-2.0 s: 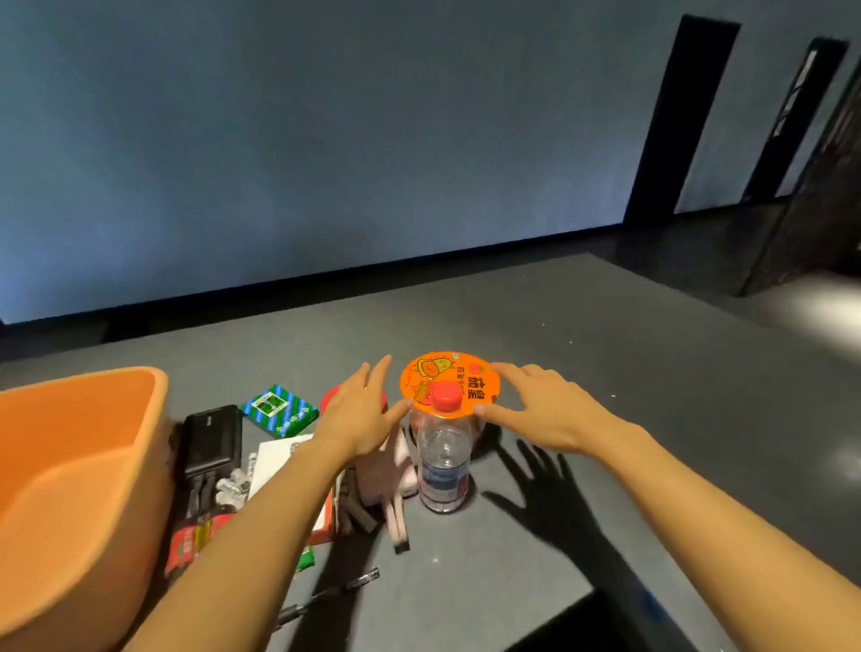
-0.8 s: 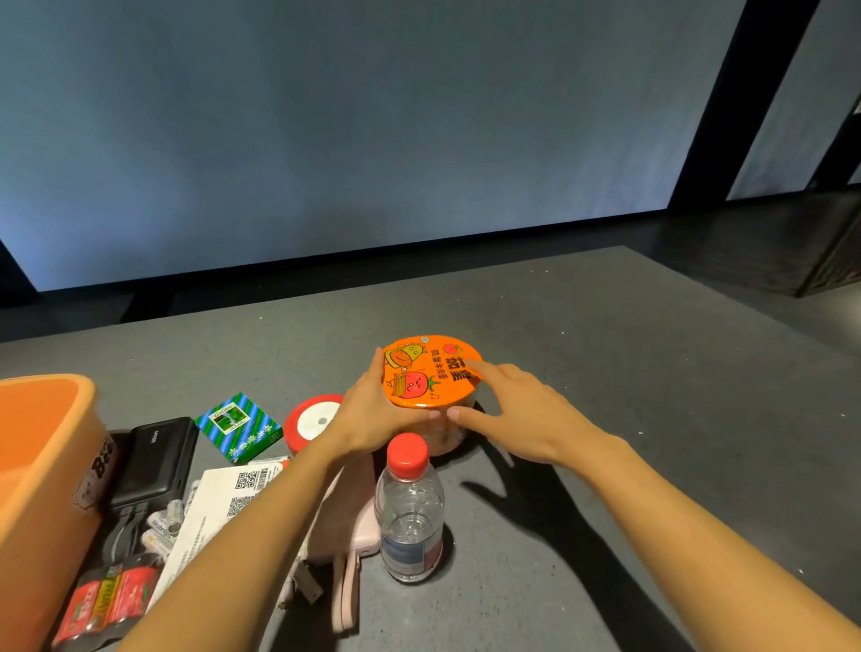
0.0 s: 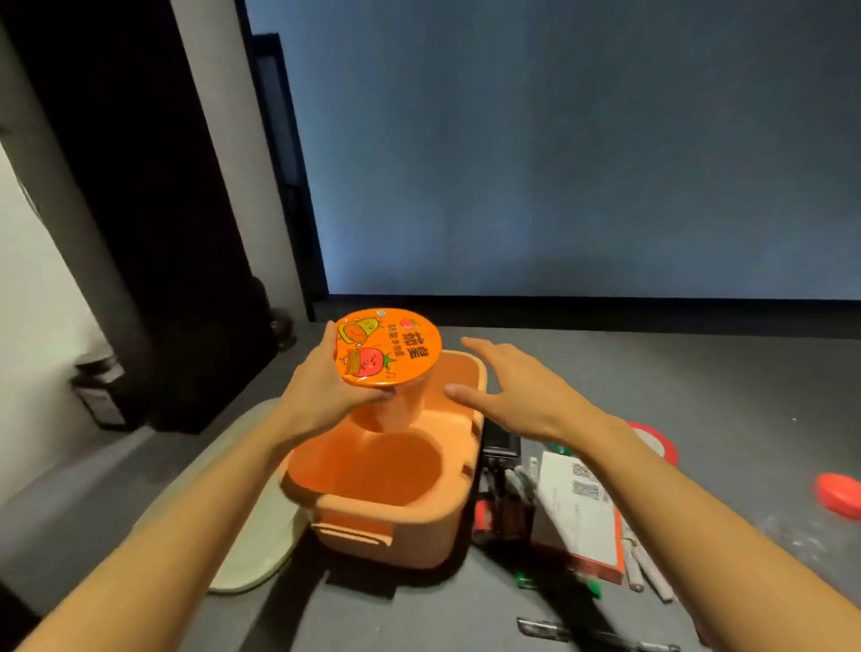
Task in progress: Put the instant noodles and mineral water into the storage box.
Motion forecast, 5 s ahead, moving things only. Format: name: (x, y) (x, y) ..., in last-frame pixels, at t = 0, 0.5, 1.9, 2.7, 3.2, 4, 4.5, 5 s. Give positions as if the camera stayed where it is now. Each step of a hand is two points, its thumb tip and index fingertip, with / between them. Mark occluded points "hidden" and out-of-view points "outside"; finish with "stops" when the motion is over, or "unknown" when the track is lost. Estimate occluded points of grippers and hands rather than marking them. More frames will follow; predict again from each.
orange instant noodle cup: (389, 363) (405, 405) (394, 398) stops
clear water bottle with red cap: (807, 540) (807, 540) (807, 540) (488, 363) (444, 392) (442, 418) (447, 460) (447, 460)
left hand: (396, 396)/(356, 322) (413, 428)/(385, 376) (587, 433)/(556, 369) (394, 380)/(362, 344) (375, 387)/(359, 374) (381, 387)/(365, 361) (383, 389)/(366, 359) (528, 416)/(503, 363)
right hand: (444, 387)/(460, 335) (433, 451)/(461, 394) (771, 488)/(806, 442) (476, 319)/(484, 284) (431, 365)/(435, 337) (436, 409)/(449, 370) (443, 433)/(479, 382) (576, 431)/(592, 399)

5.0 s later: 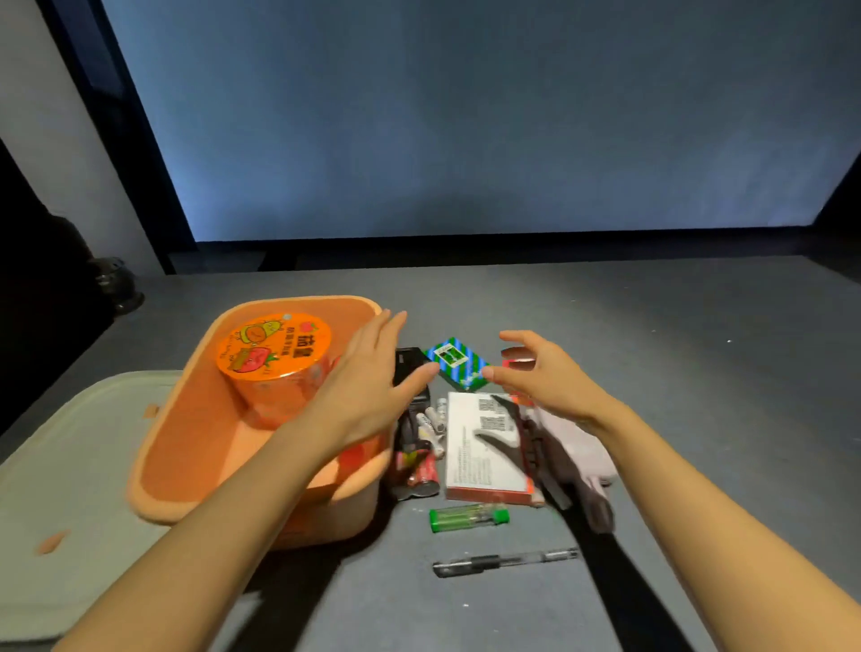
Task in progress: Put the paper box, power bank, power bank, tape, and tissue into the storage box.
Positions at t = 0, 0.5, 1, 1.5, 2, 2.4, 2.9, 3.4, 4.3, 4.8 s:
orange and white paper box: (487, 446) (485, 441) (488, 443) (453, 362) (267, 374) (260, 405) (263, 401) (257, 400) (280, 430) (278, 431)
left hand: (432, 361)/(401, 305) (538, 456)/(466, 392) (537, 457)/(485, 373) (469, 371)/(426, 254) (157, 287)/(174, 286) (176, 327)/(222, 332) (179, 331)/(210, 318) (163, 347)/(192, 329) (202, 375)/(193, 325) (209, 375)/(207, 330)
right hand: (481, 370)/(495, 334) (577, 403)/(572, 368) (582, 404)/(574, 367) (497, 352)/(477, 303) (285, 357)/(280, 333) (260, 374)/(277, 345) (266, 379)/(284, 355) (267, 382)/(284, 358) (305, 427)/(308, 375) (301, 419)/(305, 374)

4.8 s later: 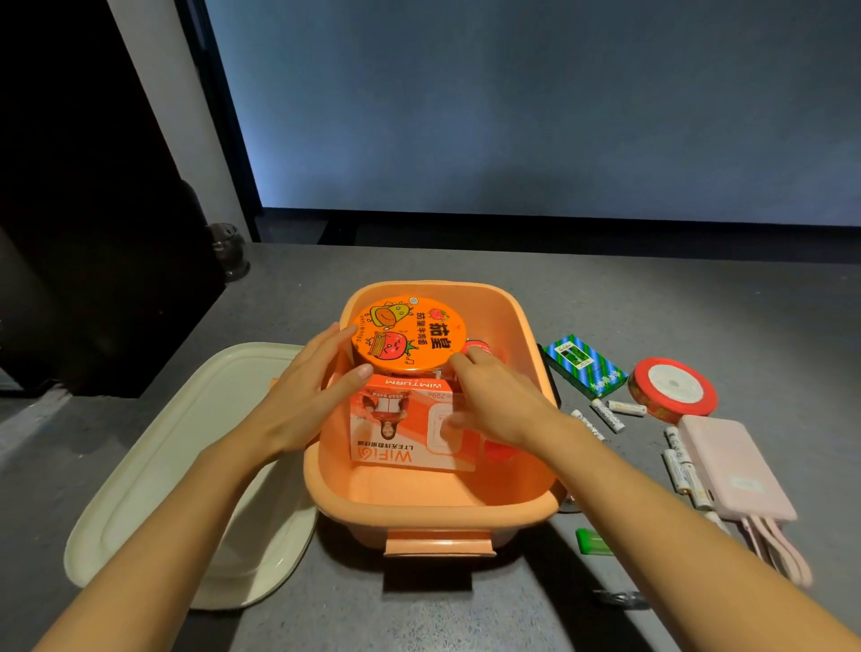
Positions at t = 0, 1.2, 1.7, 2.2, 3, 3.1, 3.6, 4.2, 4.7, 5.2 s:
pink power bank: (736, 468) (736, 468) (736, 469) (721, 450) (437, 427) (434, 439) (413, 485) (410, 489) (417, 489) (417, 489)
left hand: (370, 365)/(356, 314) (558, 366)/(532, 300) (747, 464)/(683, 392) (692, 423)/(636, 358) (368, 349)/(360, 297) (367, 360)/(361, 304) (392, 406)/(397, 338) (385, 402)/(384, 335) (382, 404)/(381, 335) (408, 407)/(407, 335)
right hand: (443, 416)/(444, 367) (671, 383)/(678, 339) (747, 483)/(735, 417) (710, 457)/(740, 380) (450, 465)/(400, 330) (442, 472)/(383, 345) (416, 524)/(350, 424) (459, 494)/(418, 445) (451, 486)/(425, 439) (464, 436)/(441, 387)

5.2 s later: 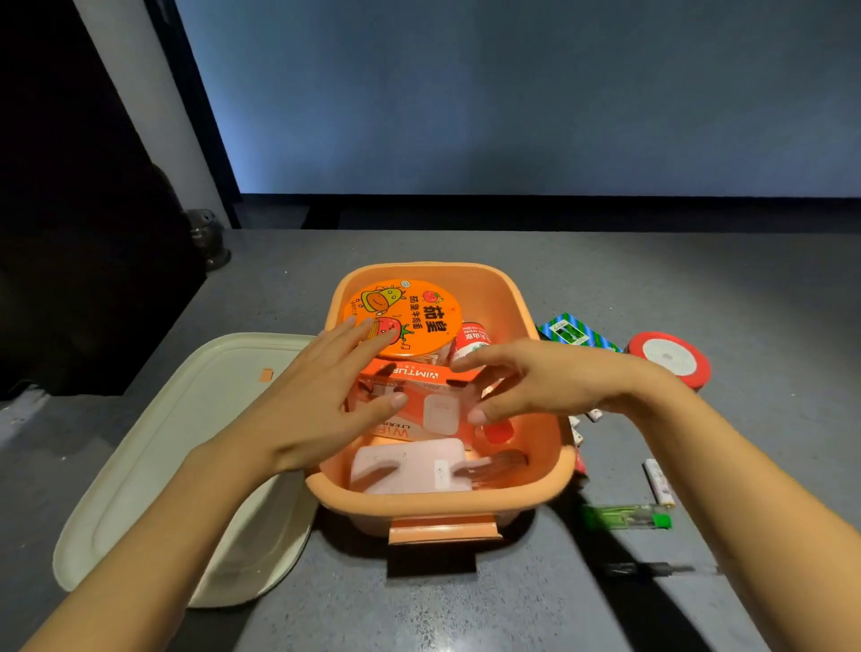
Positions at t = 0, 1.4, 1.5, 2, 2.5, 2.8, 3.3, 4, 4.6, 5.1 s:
black power bank: hidden (517, 348) (516, 349) (530, 350) (550, 326) (598, 307) (437, 407) (456, 465) stops
left hand: (407, 393)/(402, 319) (552, 363)/(503, 324) (549, 360)/(507, 323) (576, 365)/(511, 336) (589, 334)/(522, 299) (641, 316)/(607, 295) (436, 454)/(474, 367) (454, 504)/(491, 418) (484, 440)/(474, 406) (499, 492)/(486, 395)
right hand: (466, 421)/(440, 372) (705, 385)/(674, 355) (709, 381)/(678, 351) (709, 354)/(680, 330) (691, 352)/(666, 326) (686, 341)/(620, 307) (514, 374)/(496, 332) (528, 369)/(506, 325) stops

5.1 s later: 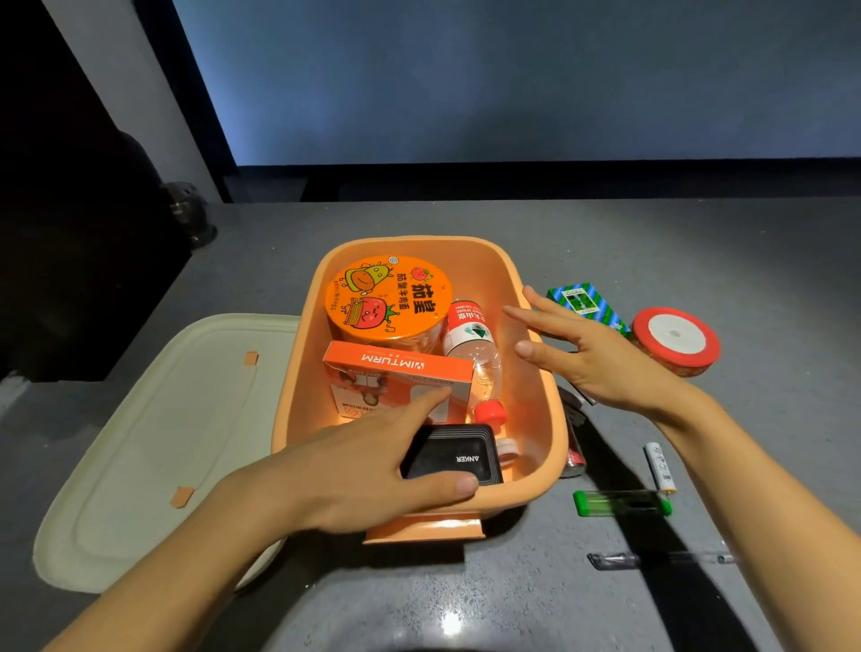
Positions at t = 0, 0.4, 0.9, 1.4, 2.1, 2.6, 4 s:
red tape roll with white center: (675, 339) (675, 339) (680, 338) (678, 320) (682, 263) (447, 354) (388, 394)
green and blue striped pack: (588, 311) (588, 311) (588, 311) (592, 314) (520, 219) (313, 253) (296, 289)
left hand: (481, 490)/(472, 381) (654, 426)/(626, 329) (683, 327)/(619, 268) (622, 345)/(574, 270) (576, 279)/(480, 150) (360, 307)/(279, 184) (345, 344)/(270, 227)
right hand: (518, 348)/(499, 299) (654, 347)/(651, 311) (693, 361)/(692, 290) (681, 347)/(687, 263) (699, 305)/(692, 171) (445, 422)/(437, 249) (403, 399)/(389, 340)

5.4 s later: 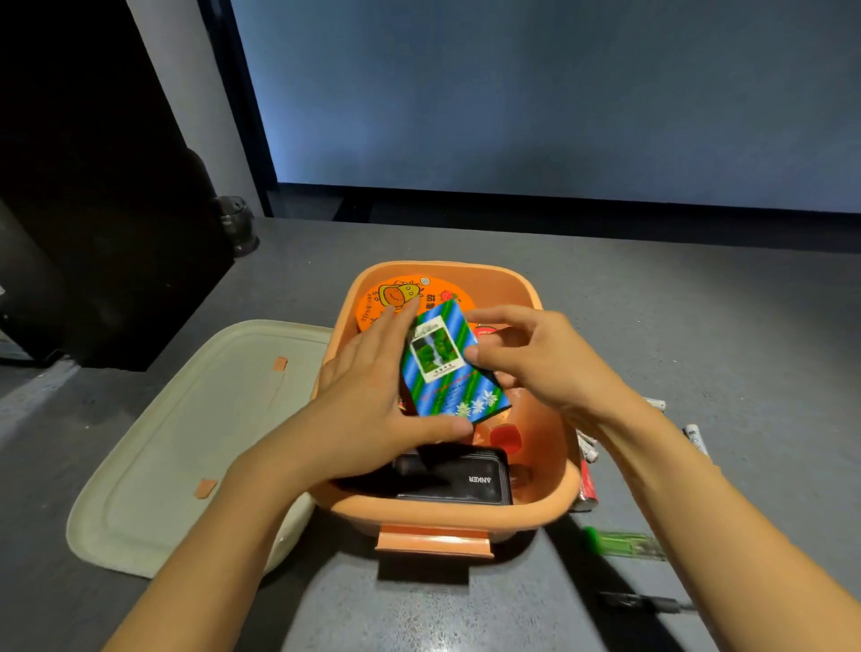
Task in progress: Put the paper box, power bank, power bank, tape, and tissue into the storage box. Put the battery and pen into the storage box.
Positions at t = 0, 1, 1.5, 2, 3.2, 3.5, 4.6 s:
green and blue striped pack: (451, 364) (450, 472) stops
pack of large red batteries: (585, 487) (585, 487) (578, 483) (572, 479) (530, 396) (538, 403) hidden
left hand: (469, 422)/(419, 288) (471, 366)/(421, 288) (764, 503)/(686, 369) (597, 504)/(557, 413) (561, 434)/(543, 359) (555, 441)/(550, 364) (706, 477)/(670, 383)
right hand: (466, 354)/(459, 321) (589, 388)/(584, 347) (719, 463)/(697, 417) (729, 503)/(700, 457) (568, 385)/(558, 343) (570, 385)/(558, 341) (669, 432)/(654, 389)

